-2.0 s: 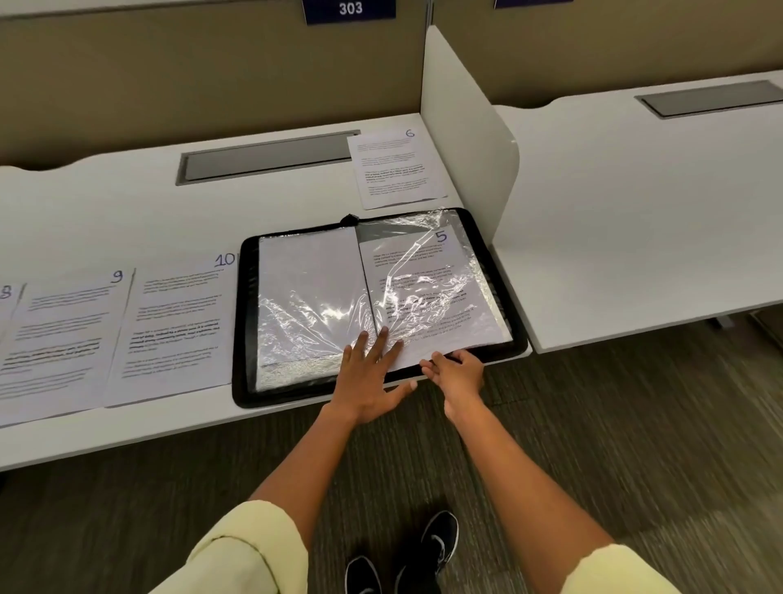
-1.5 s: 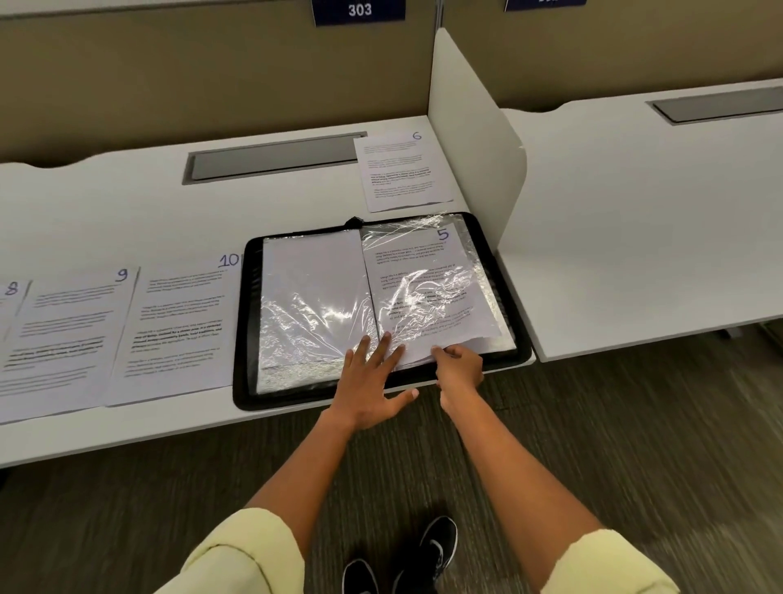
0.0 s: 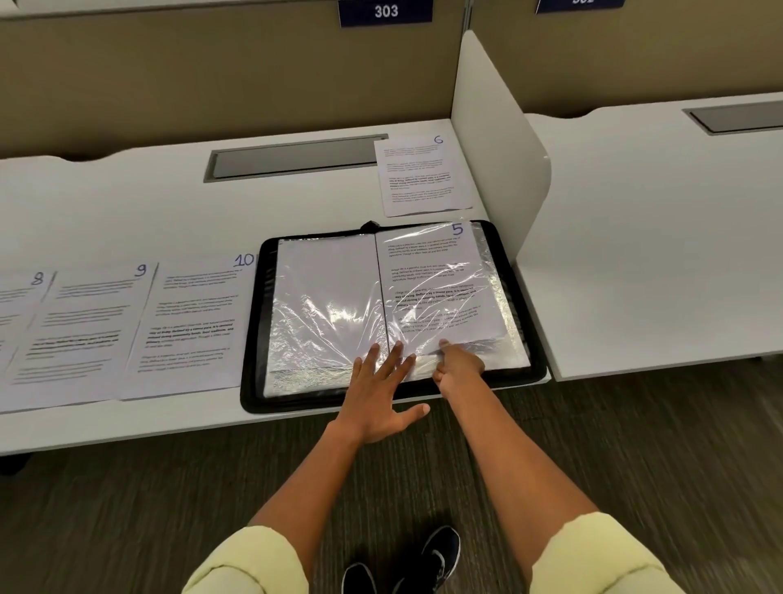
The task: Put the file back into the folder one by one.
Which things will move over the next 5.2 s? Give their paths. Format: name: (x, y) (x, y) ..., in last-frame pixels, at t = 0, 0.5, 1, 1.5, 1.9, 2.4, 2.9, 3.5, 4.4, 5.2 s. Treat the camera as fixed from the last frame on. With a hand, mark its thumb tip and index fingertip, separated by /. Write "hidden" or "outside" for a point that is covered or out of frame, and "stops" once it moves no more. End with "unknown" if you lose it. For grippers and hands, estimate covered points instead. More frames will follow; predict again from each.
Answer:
printed sheet numbered 5: (438, 288) (440, 287) (442, 289) (442, 289) (442, 289) (424, 280) (344, 263) (338, 302) (352, 308) (352, 308)
clear plastic sleeve: (447, 298) (447, 298) (447, 298) (448, 298) (447, 298) (426, 288) (348, 272) (345, 310) (352, 320) (352, 320)
left hand: (427, 408)/(413, 352) (427, 409)/(414, 352) (427, 409)/(413, 352) (428, 408)/(413, 351) (430, 405)/(413, 349) (393, 321)/(395, 326) (309, 271)/(327, 297) (266, 366)/(262, 351) (319, 283)/(305, 263) (400, 201)/(383, 183)
right hand: (443, 349)/(447, 350) (453, 343)/(452, 348) (508, 340)/(497, 361) (504, 350)/(513, 353) (512, 347)/(509, 346) (464, 300)/(462, 303) (316, 333)/(317, 331) (333, 368)/(355, 346) (356, 283)/(389, 256) (424, 200)/(445, 183)

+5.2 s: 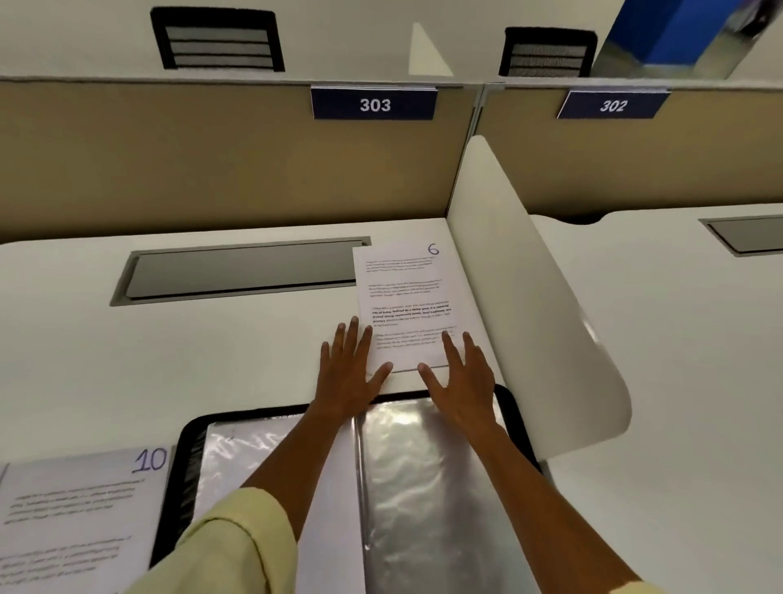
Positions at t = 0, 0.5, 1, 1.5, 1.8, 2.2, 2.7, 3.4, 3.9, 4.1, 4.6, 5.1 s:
printed sheet numbered 6: (410, 303) (410, 303) (410, 303) (410, 303) (410, 304) (409, 303) (413, 299) (382, 492) outside outside outside outside
left hand: (388, 364)/(365, 325) (391, 347)/(370, 311) (391, 347)/(370, 311) (391, 347)/(370, 311) (391, 347)/(371, 311) (392, 345)/(369, 306) (378, 334)/(343, 308) (344, 470)/(327, 405) outside outside outside outside
right hand: (421, 365)/(448, 332) (428, 305)/(451, 282) (426, 281)/(448, 265) (419, 273)/(447, 257) (434, 272)/(464, 257) (438, 273)/(448, 260) (450, 277)/(451, 276) (472, 462)/(481, 442) outside outside outside outside

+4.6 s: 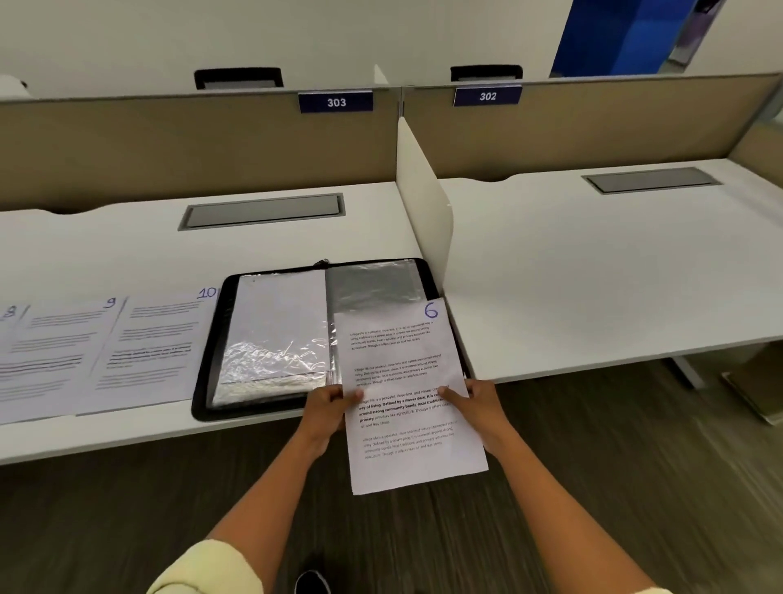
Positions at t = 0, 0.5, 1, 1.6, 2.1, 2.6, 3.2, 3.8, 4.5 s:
printed sheet numbered 6: (405, 391) (430, 449) (444, 485) (436, 478) (434, 479) (419, 470) (394, 455) (385, 443) (374, 443)
clear plastic sleeve: (377, 288) (377, 288) (377, 288) (377, 288) (382, 313) (372, 314) (356, 315) (338, 306) (318, 286)
left hand: (363, 395)/(362, 392) (352, 391)/(347, 381) (371, 388)/(367, 375) (343, 371)/(353, 367) (348, 362)/(349, 364) (350, 363)/(354, 363) (356, 375)/(360, 368) (365, 367)/(369, 363) (386, 351)/(391, 347)
right hand: (437, 390)/(440, 386) (462, 449)/(461, 449) (478, 484)/(479, 485) (472, 477)/(472, 477) (469, 477)/(470, 476) (456, 470)/(456, 469) (424, 459)/(423, 462) (418, 437)/(420, 402) (390, 432)/(410, 381)

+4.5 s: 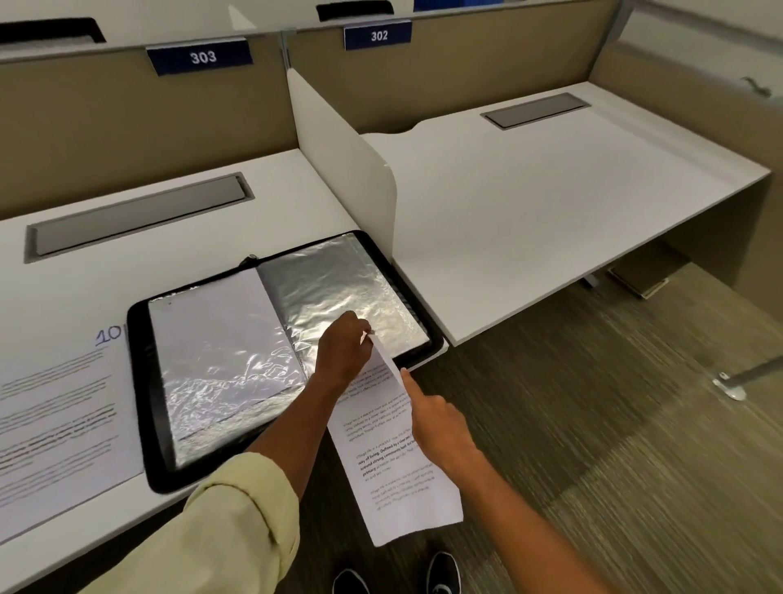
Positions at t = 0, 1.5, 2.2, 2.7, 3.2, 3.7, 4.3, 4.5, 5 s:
printed sheet numbered 6: (388, 441) (402, 409) (404, 404) (397, 397) (397, 402) (393, 407) (383, 396) (376, 373) (364, 343)
left hand: (363, 341)/(368, 335) (366, 357)/(369, 361) (367, 360)/(367, 356) (366, 361)/(365, 349) (366, 365)/(365, 357) (359, 371)/(360, 362) (350, 374)/(353, 373) (354, 368)/(355, 367) (354, 367)/(356, 365)
right hand: (398, 423)/(401, 365) (417, 372)/(413, 380) (414, 379)/(408, 379) (410, 372)/(405, 371) (430, 404)/(431, 409) (439, 454)/(443, 446) (411, 452)/(413, 443) (404, 424)/(407, 416) (383, 390)/(386, 384)

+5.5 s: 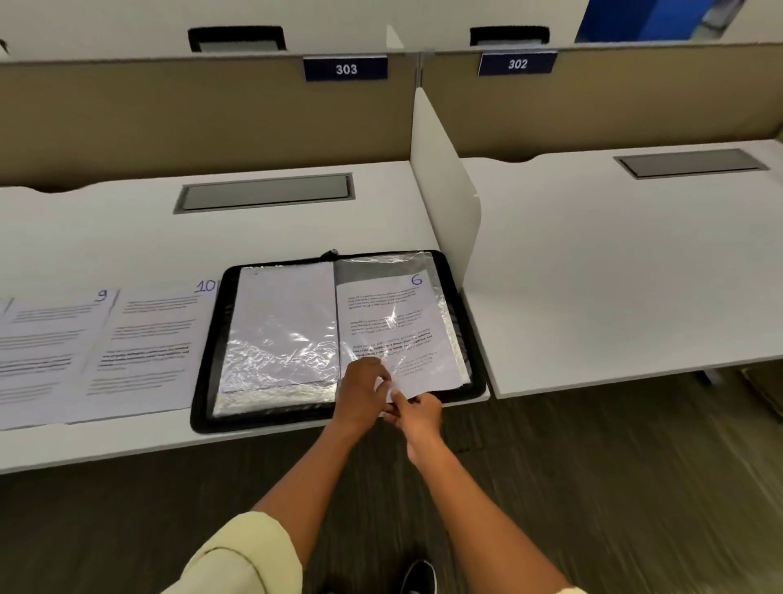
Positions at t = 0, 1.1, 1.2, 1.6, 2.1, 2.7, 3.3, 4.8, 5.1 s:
printed sheet numbered 6: (396, 334) (397, 323) (398, 322) (392, 307) (393, 308) (391, 308) (392, 310) (359, 274) (317, 288)
clear plastic sleeve: (399, 322) (398, 320) (398, 320) (396, 319) (397, 319) (397, 319) (397, 321) (360, 284) (316, 299)
left hand: (386, 381)/(388, 378) (389, 375)/(391, 372) (389, 374)/(391, 372) (384, 369)/(387, 365) (387, 379)/(387, 371) (383, 381)/(382, 373) (380, 410)/(363, 367) (341, 347)/(342, 348) (291, 350)/(297, 352)
right hand: (394, 392)/(397, 385) (398, 387)/(396, 389) (398, 386)/(396, 388) (396, 373)/(395, 372) (405, 368)/(405, 369) (403, 366)/(403, 367) (450, 372)/(453, 373) (349, 326)/(347, 326) (326, 346)/(336, 338)

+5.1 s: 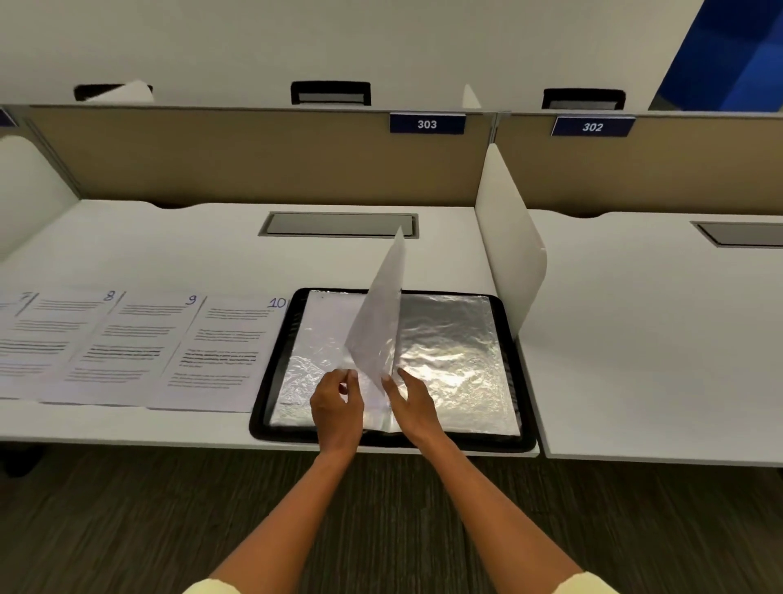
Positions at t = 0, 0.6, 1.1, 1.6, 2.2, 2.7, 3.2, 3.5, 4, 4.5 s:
printed sheet numbered 6: (379, 318) (341, 346) stops
printed sheet numbered 7: (6, 312) (6, 312) (6, 312) (6, 312) (6, 312) (6, 312) (6, 312) (6, 312) (6, 312) outside
clear plastic sleeve: (377, 328) (340, 356) stops
left hand: (352, 373)/(358, 376) (278, 396)/(281, 412) (261, 410)/(257, 420) (182, 409)/(159, 386) (33, 389)/(4, 374) outside outside outside outside outside
right hand: (385, 375)/(393, 369) (345, 399)/(359, 391) (336, 396)/(360, 378) (190, 391)/(234, 349) (46, 367)/(92, 326) outside/(30, 303) outside/(1, 297) outside/(5, 294) outside/(23, 286) outside

